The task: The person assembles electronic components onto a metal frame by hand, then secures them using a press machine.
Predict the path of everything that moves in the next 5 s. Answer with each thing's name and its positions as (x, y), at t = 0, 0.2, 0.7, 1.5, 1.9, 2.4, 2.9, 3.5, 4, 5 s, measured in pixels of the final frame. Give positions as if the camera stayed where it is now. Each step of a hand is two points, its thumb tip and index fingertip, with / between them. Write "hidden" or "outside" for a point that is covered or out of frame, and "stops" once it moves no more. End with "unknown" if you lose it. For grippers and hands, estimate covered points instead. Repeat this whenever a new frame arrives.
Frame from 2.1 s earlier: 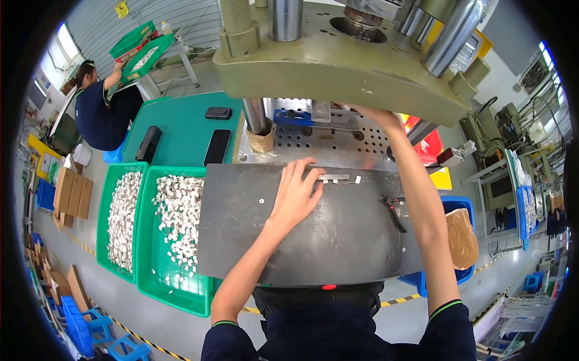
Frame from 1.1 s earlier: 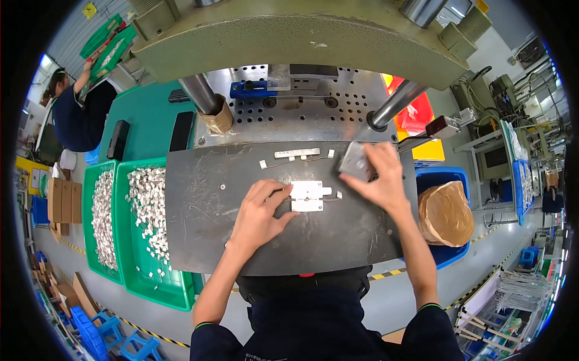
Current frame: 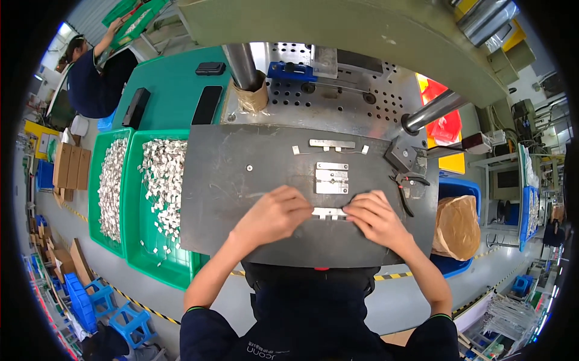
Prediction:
steel mold top block: (401, 155) (401, 155) (401, 155) (401, 155) (401, 155) (401, 155) (401, 155) (393, 179) (393, 180) (385, 214)
narrow metal bar: (332, 143) (332, 143) (337, 160) (334, 172) stops
black and red cutting pliers: (406, 188) (406, 188) (406, 188) (406, 188) (406, 188) (406, 188) (406, 188) (416, 194) (409, 196) (401, 231)
left hand: (307, 215)/(310, 210) (318, 171)/(317, 166) (314, 166)/(324, 156) (314, 192)/(325, 177) (310, 181)/(328, 170) (320, 176)/(320, 168) (363, 176)/(374, 154) (376, 189)/(388, 162) (377, 191)/(386, 163) (385, 232)/(381, 201)
right hand: (350, 216)/(347, 206) (361, 167)/(359, 154) (356, 167)/(350, 155) (345, 189)/(339, 177) (345, 183)/(342, 159) (328, 177)/(329, 169) (389, 200)/(409, 172) (404, 204)/(413, 210) (396, 200)/(402, 206) (389, 243)/(386, 249)

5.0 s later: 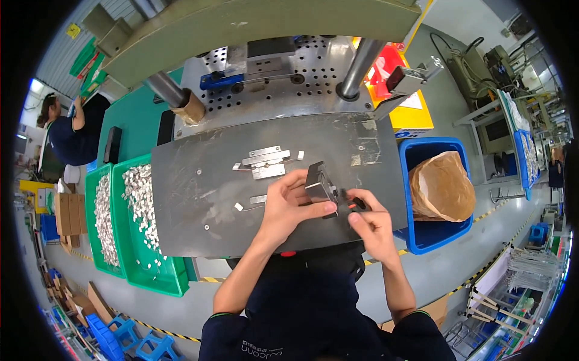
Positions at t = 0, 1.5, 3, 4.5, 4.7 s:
steel mold top block: (321, 186) (285, 237) hidden hidden hidden
black and red cutting pliers: (350, 201) (351, 165) stops
left hand: (332, 206)/(323, 175) (284, 253)/(279, 219) (284, 75)/(276, 48) (264, 163)/(263, 160) (270, 172)/(272, 163)
right hand: (348, 217)/(349, 225) (305, 250)/(287, 233) (292, 77)/(300, 50) (268, 50)/(271, 45) (294, 48)/(297, 34)

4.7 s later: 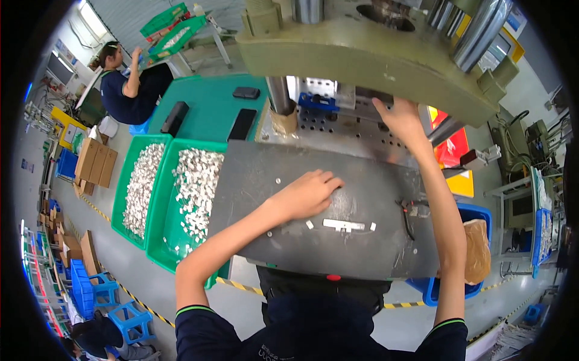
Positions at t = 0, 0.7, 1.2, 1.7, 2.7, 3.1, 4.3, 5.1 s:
short wire with white connectors: (323, 227) (323, 227) (323, 227) (328, 253) (312, 263) (328, 256) (329, 241) (327, 238)
left hand: (335, 198)/(338, 190) (263, 273)/(262, 273) (305, 236)/(304, 227) (312, 261)/(313, 257) (306, 264)/(309, 260) (326, 239)/(329, 231) (332, 234)/(329, 227) (332, 235)/(328, 227)
right hand: (381, 94)/(387, 82) (387, 281)/(384, 287) (336, 299)/(339, 296) (330, 302)/(330, 296) (311, 270)/(315, 263) (340, 251)/(341, 245) (345, 234)/(361, 232) (379, 222)/(380, 210)

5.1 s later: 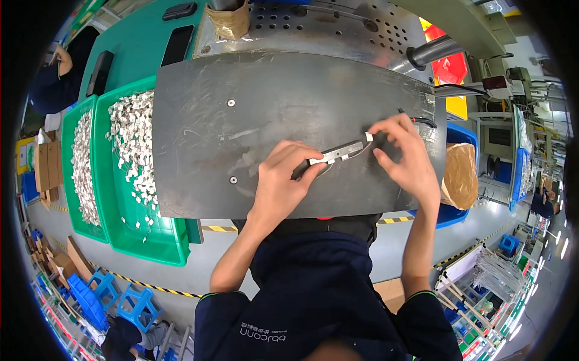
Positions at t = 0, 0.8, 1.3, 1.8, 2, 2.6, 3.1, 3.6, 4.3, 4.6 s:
narrow metal bar: (337, 153) (336, 149) (334, 148) (338, 155) (334, 154) (326, 76) stops
short wire with white connectors: (319, 172) (322, 169) (317, 168) (318, 170) hidden hidden hidden hidden (304, 85) (301, 83)
short wire with white connectors: (359, 151) (374, 159) (359, 164) (356, 169) (356, 170) (348, 101) hidden hidden (349, 86) (347, 85)
left hand: (322, 166)/(318, 156) (321, 162)/(317, 154) (321, 158)/(316, 151) (321, 163)/(320, 156) (324, 162)/(325, 154) (320, 84)/(320, 71) (322, 89)/(319, 74) (318, 88)/(314, 83) (298, 89)/(294, 85) (287, 90)/(282, 85)
right hand: (381, 147)/(382, 133) (368, 185)/(366, 177) (353, 158)/(349, 152) (351, 170)/(348, 149) (341, 160)/(338, 148) (332, 84)/(333, 72) (339, 90)/(341, 75) (339, 88)/(341, 82) (353, 91)/(358, 86) (356, 91)/(361, 85)

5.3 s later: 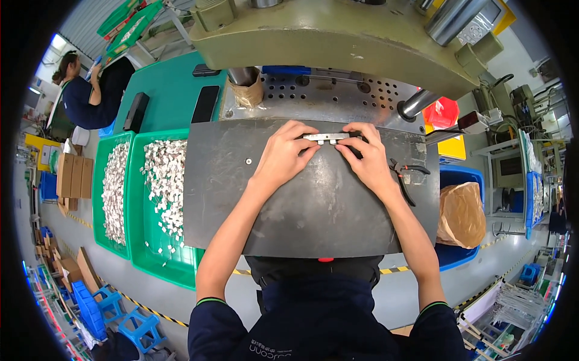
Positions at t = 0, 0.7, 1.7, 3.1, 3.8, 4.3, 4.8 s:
steel mold top block: hidden hidden hidden hidden (352, 177) (338, 200) (396, 141)
grooved steel mold base: hidden hidden hidden hidden (338, 182) (328, 202) (332, 162)
left hand: (315, 148)/(317, 143) (317, 150)/(317, 144) (318, 148)/(317, 144) (328, 146)/(328, 126) (315, 199)/(317, 170) (315, 212)/(324, 184) (321, 179)/(318, 154)
right hand: (340, 148)/(342, 141) (338, 148)/(342, 143) (339, 148)/(343, 142) (354, 54)/(362, 39) (343, 191)/(354, 156) (337, 216)/(335, 184) (389, 151)/(400, 126)

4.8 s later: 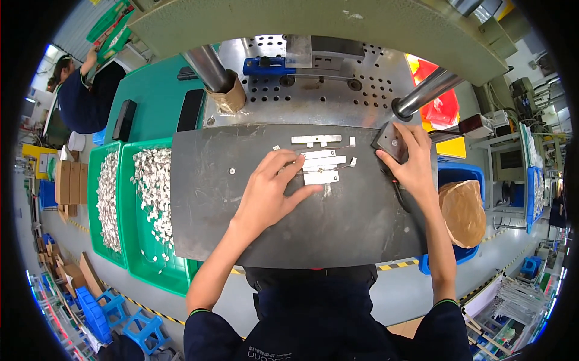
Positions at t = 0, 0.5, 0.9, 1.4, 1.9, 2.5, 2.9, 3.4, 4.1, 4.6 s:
steel mold top block: (391, 142) (391, 140) (391, 140) (391, 140) (391, 140) (391, 140) (391, 140) (391, 140) (388, 161) (382, 169)
narrow metal bar: (324, 162) (327, 166) (325, 213) stops
narrow metal bar: (316, 139) (316, 139) (316, 139) (317, 141) (321, 162) (320, 161) (320, 166) (335, 165) stops
black and red cutting pliers: (400, 188) (400, 188) (400, 188) (400, 188) (400, 188) (400, 188) (400, 188) (400, 188) (408, 177) (419, 204)
short wire with white connectors: (342, 167) (344, 195) (345, 217) stops
left hand: (309, 186)/(304, 159) (299, 175)/(303, 159) (303, 210)/(306, 199) (294, 149)/(300, 140) (312, 179)/(317, 164) (305, 175)/(315, 161) (310, 171)/(312, 159) (313, 165)/(313, 153) (374, 176)/(388, 147) (370, 183)/(382, 153)
right hand: (383, 152)/(395, 125) (349, 170)/(344, 157) (345, 210)/(342, 202) (341, 143)/(333, 133) (337, 177)/(332, 163) (340, 172)/(331, 157) (332, 171)/(325, 160) (371, 187)/(399, 145) (400, 191)/(407, 190) (416, 209)/(411, 218)

